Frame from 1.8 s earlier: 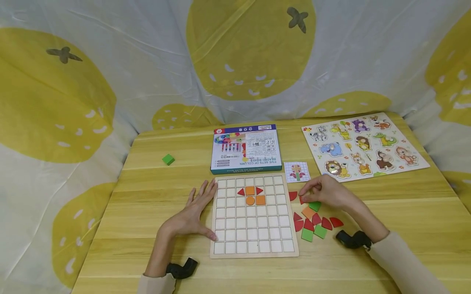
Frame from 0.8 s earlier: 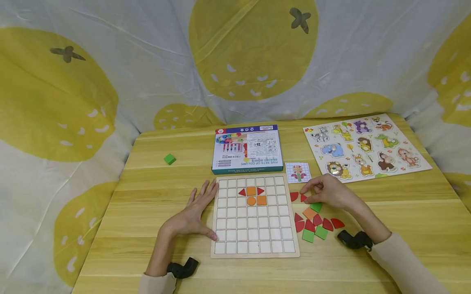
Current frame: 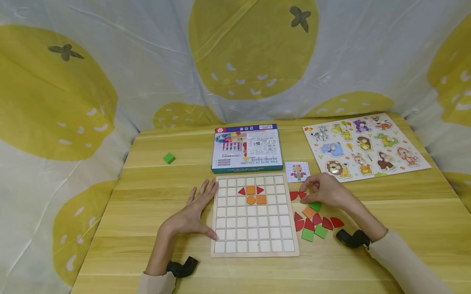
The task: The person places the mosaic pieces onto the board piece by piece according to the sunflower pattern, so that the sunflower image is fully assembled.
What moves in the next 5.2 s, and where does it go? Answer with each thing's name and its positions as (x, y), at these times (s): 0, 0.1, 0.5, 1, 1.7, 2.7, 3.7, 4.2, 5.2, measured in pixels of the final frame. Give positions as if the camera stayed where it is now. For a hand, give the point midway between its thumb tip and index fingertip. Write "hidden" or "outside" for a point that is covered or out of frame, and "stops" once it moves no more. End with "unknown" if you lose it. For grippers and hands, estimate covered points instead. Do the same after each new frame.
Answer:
red triangle tile: (302, 195) (302, 195) (295, 195) (263, 208) stops
orange square tile: hidden hidden hidden (326, 196) (326, 196) hidden (320, 196) (318, 197) (258, 207)
right hand: (297, 199) (298, 199) (289, 198) (258, 212) (257, 212) (293, 194) (318, 198) (317, 199) (254, 210)

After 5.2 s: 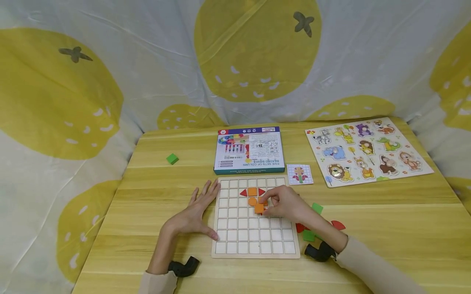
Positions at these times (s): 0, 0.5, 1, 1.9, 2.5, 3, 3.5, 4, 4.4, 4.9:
right hand: (256, 211) (252, 213) (249, 213) (297, 201) (310, 214) (308, 217) (312, 216) (311, 214) (305, 214) (294, 214)

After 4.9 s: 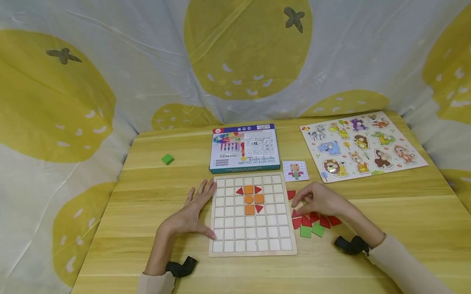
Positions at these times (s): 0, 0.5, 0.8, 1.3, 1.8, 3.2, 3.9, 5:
red triangle tile: (295, 214) (296, 207) (297, 207) (298, 206) (275, 200) (240, 210) stops
right hand: (290, 211) (292, 209) (294, 209) (295, 208) (273, 203) (234, 213) (233, 211) (303, 208)

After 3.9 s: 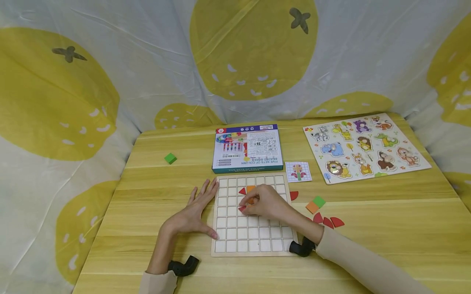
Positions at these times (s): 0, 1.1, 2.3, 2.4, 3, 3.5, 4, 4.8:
orange square tile: (312, 207) (312, 207) (305, 198) (301, 195) (250, 198) (243, 200) stops
right hand: (236, 211) (306, 209) (303, 200) (299, 198) (247, 201) (239, 203) (238, 202) (265, 195)

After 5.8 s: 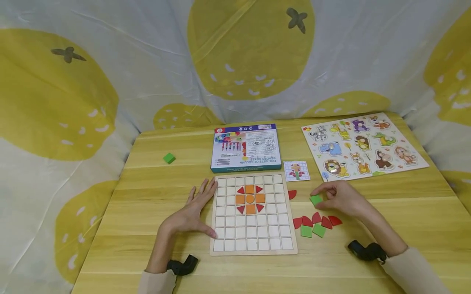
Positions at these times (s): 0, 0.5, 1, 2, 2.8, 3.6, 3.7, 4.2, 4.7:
green square tile: (316, 200) (314, 202) (282, 206) (251, 218) stops
right hand: (309, 202) (313, 203) (280, 208) (248, 222) (247, 221) (290, 191) (289, 192) (291, 196) (294, 198)

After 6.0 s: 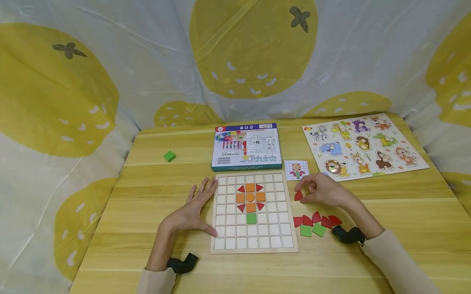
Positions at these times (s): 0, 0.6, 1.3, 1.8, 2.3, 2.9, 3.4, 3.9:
red quarter-circle tile: (298, 196) (295, 191) (263, 217) stops
red quarter-circle tile: (297, 221) (297, 221) (297, 221) (297, 221) (297, 221) (297, 221) (297, 216) (299, 207)
right hand: (294, 198) (292, 194) (260, 220) (258, 220) (260, 219) (295, 210) (295, 213) (293, 209)

